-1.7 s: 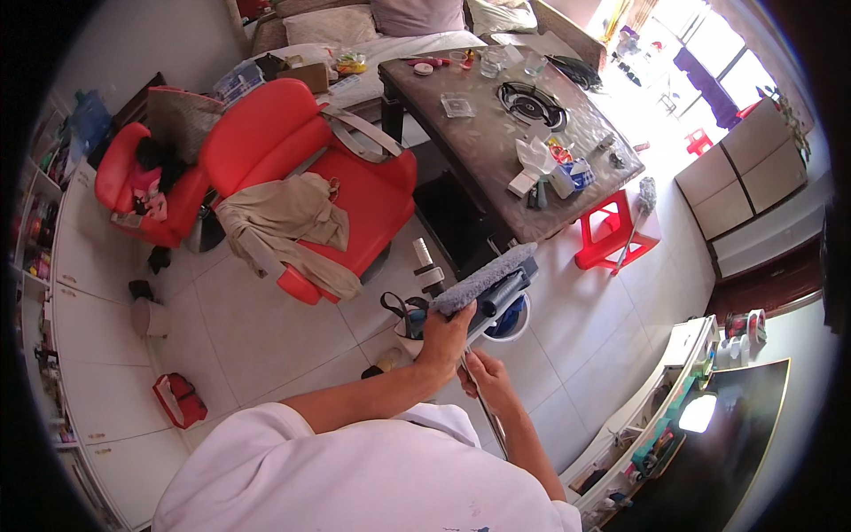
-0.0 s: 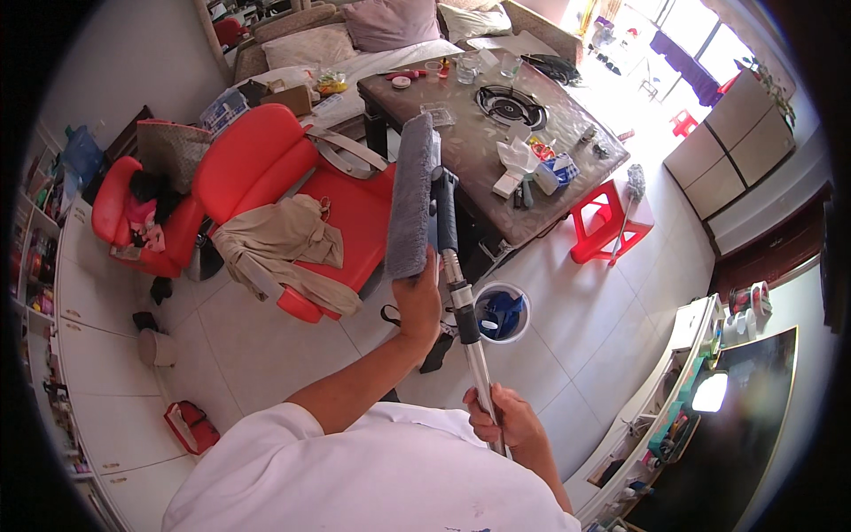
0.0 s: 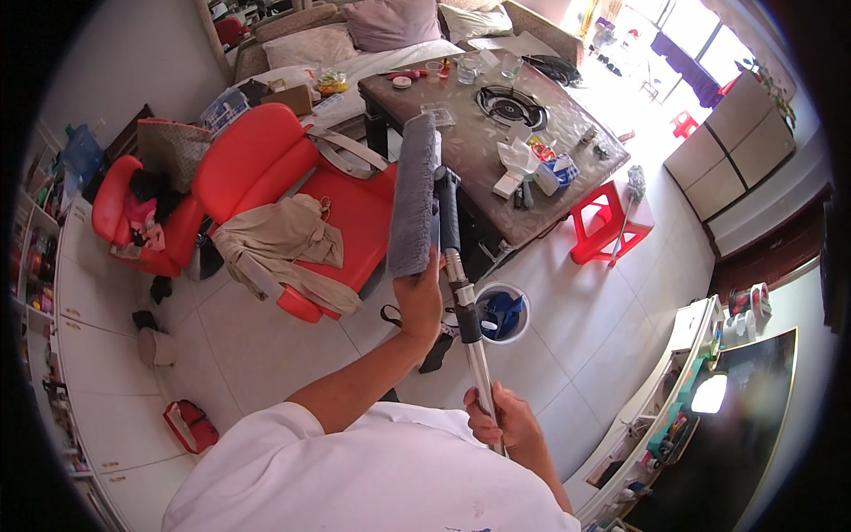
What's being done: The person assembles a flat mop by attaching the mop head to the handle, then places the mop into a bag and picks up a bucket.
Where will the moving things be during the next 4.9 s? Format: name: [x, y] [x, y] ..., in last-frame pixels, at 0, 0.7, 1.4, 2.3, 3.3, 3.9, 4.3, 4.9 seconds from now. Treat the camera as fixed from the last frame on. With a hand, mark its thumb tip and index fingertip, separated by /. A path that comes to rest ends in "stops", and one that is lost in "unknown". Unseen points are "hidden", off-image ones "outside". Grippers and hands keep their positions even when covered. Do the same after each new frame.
navy flat mop head with gray pad: [418, 194] [415, 190] [405, 150] [401, 154] [338, 264] [336, 274] [337, 289] [311, 294]
metal mop handle: [480, 370] [479, 368] [480, 342] [495, 346] [532, 370] [546, 371] [553, 375] [538, 371]
left hand: [432, 250]/[425, 242] [430, 246]/[428, 242] [440, 229]/[431, 213] [385, 248]/[373, 219] [421, 340]/[436, 317] [424, 349]/[424, 323] [426, 365]/[429, 331] [414, 364]/[412, 333]
right hand: [499, 380]/[467, 401] [499, 376]/[468, 393] [488, 340]/[470, 349] [493, 354]/[500, 345] [510, 371]/[514, 357] [453, 351]/[465, 329] [456, 354]/[464, 340] [443, 358]/[444, 335]

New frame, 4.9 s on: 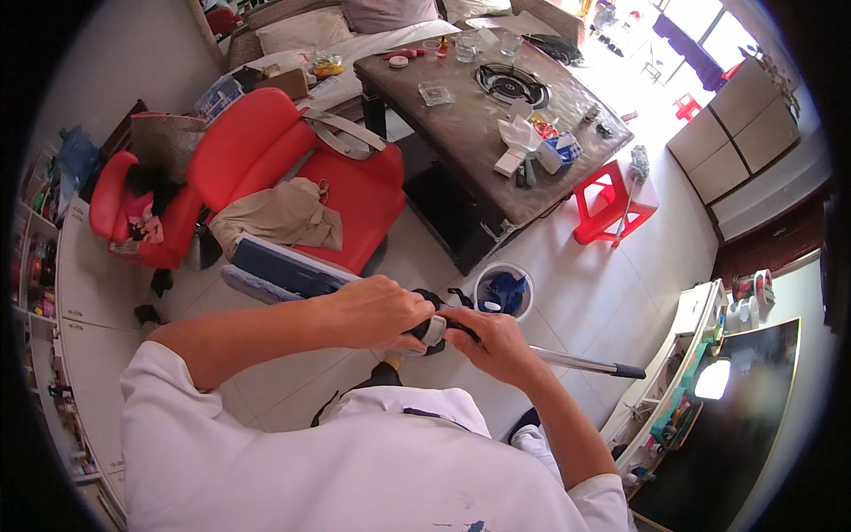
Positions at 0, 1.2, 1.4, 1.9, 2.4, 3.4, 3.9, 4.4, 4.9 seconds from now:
navy flat mop head with gray pad: [306, 278] [220, 351] [226, 378] [225, 403] [205, 370] [204, 372] [207, 351] [202, 320] [216, 271]
metal mop handle: [543, 355] [436, 330] [438, 340] [439, 370] [372, 351] [384, 382] [356, 416] [356, 417] [339, 421]
left hand: [414, 349]/[412, 316] [330, 370]/[318, 343] [333, 389]/[320, 361] [334, 412]/[328, 386] [286, 380]/[279, 363] [277, 400]/[265, 383] [281, 399]/[272, 391] [266, 379]/[271, 370] [229, 365]/[224, 351]
right hand: [443, 342]/[444, 318] [346, 358]/[339, 329] [345, 367]/[339, 347] [347, 396]/[335, 378] [301, 378]/[306, 358] [306, 395]/[301, 377] [304, 393]/[308, 406] [304, 378]/[302, 388] [299, 365]/[295, 379]

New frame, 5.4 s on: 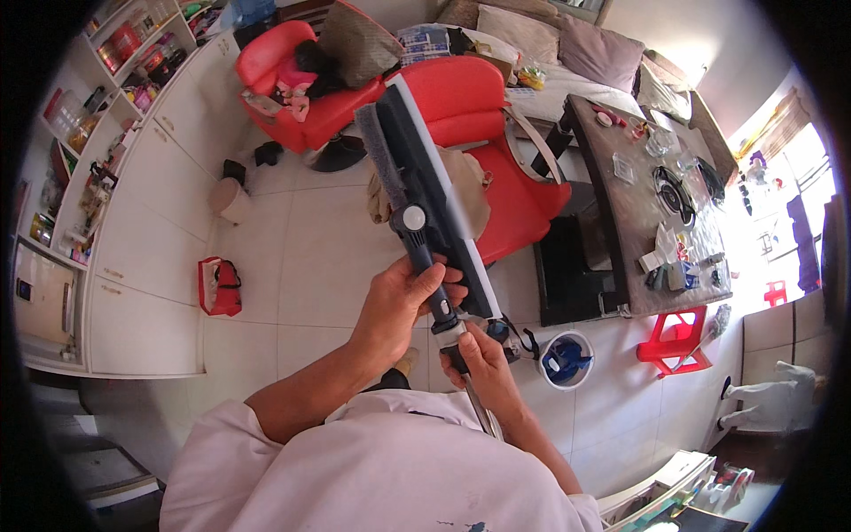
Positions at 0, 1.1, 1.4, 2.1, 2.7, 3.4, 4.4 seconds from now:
navy flat mop head with gray pad: [425, 197] [411, 241] [402, 240] [307, 248] [361, 250] [438, 300] [472, 256]
metal mop handle: [475, 396] [457, 361] [452, 360] [402, 348] [424, 382] [460, 399] [501, 364]
left hand: [439, 267]/[445, 265] [375, 234]/[402, 240] [368, 236]/[395, 239] [305, 252]/[322, 259] [359, 284]/[365, 286] [432, 319]/[433, 340] [468, 272]/[474, 292]
right hand: [467, 331]/[447, 341] [453, 343]/[442, 336] [448, 343]/[437, 332] [390, 331]/[381, 321] [393, 344]/[391, 340] [455, 374]/[442, 382] [498, 353]/[487, 360]

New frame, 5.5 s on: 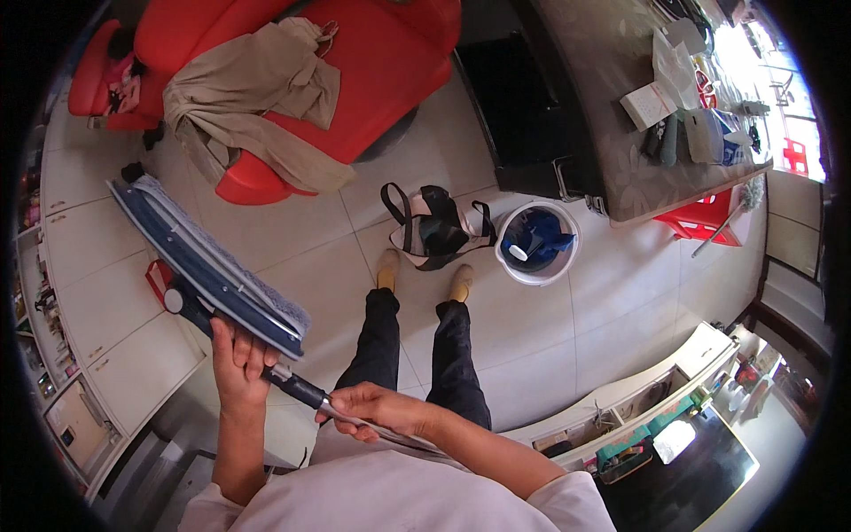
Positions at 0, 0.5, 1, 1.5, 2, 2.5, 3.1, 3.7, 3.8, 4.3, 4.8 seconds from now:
navy flat mop head with gray pad: [206, 266] [217, 255] [191, 277] [160, 289] [138, 297] [124, 295] [111, 309] [110, 305] [113, 304] [113, 306] [133, 286]
metal mop handle: [362, 423] [385, 423] [358, 418] [358, 444] [355, 459] [352, 463] [348, 465] [343, 467] [344, 464] [349, 468] [357, 422]
left hand: [209, 314]/[232, 335] [235, 298]/[255, 328] [211, 308]/[234, 337] [182, 332]/[219, 356] [174, 354]/[209, 374] [158, 346]/[197, 369] [149, 367]/[191, 379] [144, 366]/[183, 377] [147, 360]/[183, 374] [152, 367]/[183, 371] [153, 335]/[182, 301]
right hand: [333, 402]/[324, 421] [348, 398]/[338, 413] [344, 410]/[346, 414] [333, 423]/[333, 418] [332, 431]/[321, 444] [316, 434]/[312, 440] [321, 443]/[316, 453] [314, 438]/[312, 450] [315, 435]/[312, 443] [320, 441]/[311, 449] [328, 408]/[336, 409]

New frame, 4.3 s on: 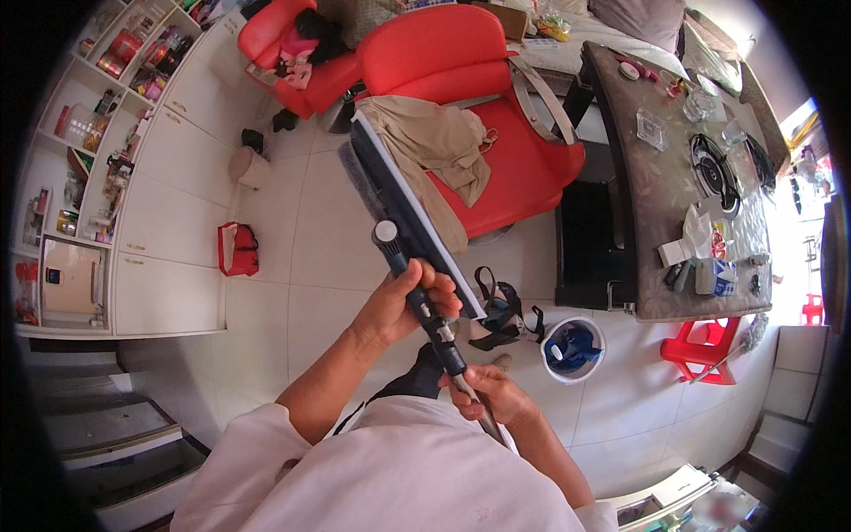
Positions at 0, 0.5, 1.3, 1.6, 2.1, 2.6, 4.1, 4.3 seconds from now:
navy flat mop head with gray pad: [406, 213] [404, 215] [423, 198] [433, 209] [421, 214] [424, 214] [450, 192] [451, 190]
metal mop handle: [473, 398] [481, 374] [494, 392] [507, 391] [492, 400] [493, 400] [505, 389] [506, 391]
left hand: [407, 262]/[427, 278] [400, 249]/[432, 245] [445, 260]/[464, 249] [432, 264]/[427, 247] [408, 244]/[411, 228] [447, 274]/[446, 249] [471, 258]/[439, 212] [473, 257]/[444, 213]
right hand: [469, 368]/[444, 382] [473, 355]/[463, 367] [488, 358]/[470, 360] [490, 360]/[478, 361] [489, 378]/[465, 386] [503, 368]/[465, 386] [509, 308]/[479, 312] [510, 307]/[479, 314]

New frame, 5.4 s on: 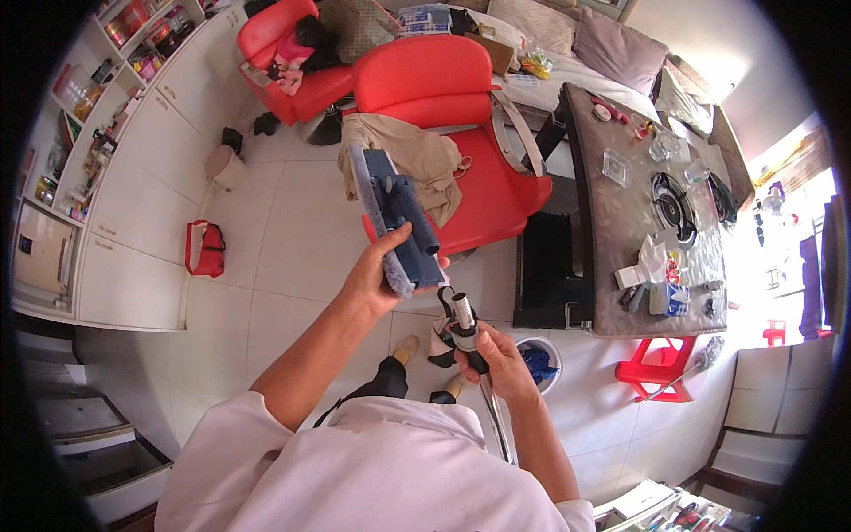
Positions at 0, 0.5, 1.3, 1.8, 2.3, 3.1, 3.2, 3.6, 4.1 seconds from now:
navy flat mop head with gray pad: [396, 219] [406, 220] [406, 234] [415, 242] [416, 269] [431, 260] [434, 259] [446, 263] [463, 263]
metal mop handle: [488, 396] [488, 374] [481, 352] [488, 353] [494, 361] [509, 378] [512, 379] [505, 369] [499, 368]
left hand: [407, 226]/[422, 228] [416, 236]/[430, 237] [412, 255]/[431, 253] [419, 262]/[431, 261] [411, 263]/[427, 267] [428, 276]/[443, 282] [431, 280]/[446, 286] [444, 307]/[427, 267] [461, 317]/[439, 258]
right hand: [485, 332]/[454, 332] [494, 343]/[464, 322] [456, 351]/[468, 319] [454, 347]/[472, 318] [452, 347]/[476, 319] [533, 332]/[490, 316] [539, 334]/[495, 314] [502, 321]/[498, 310] [479, 310]/[488, 302]

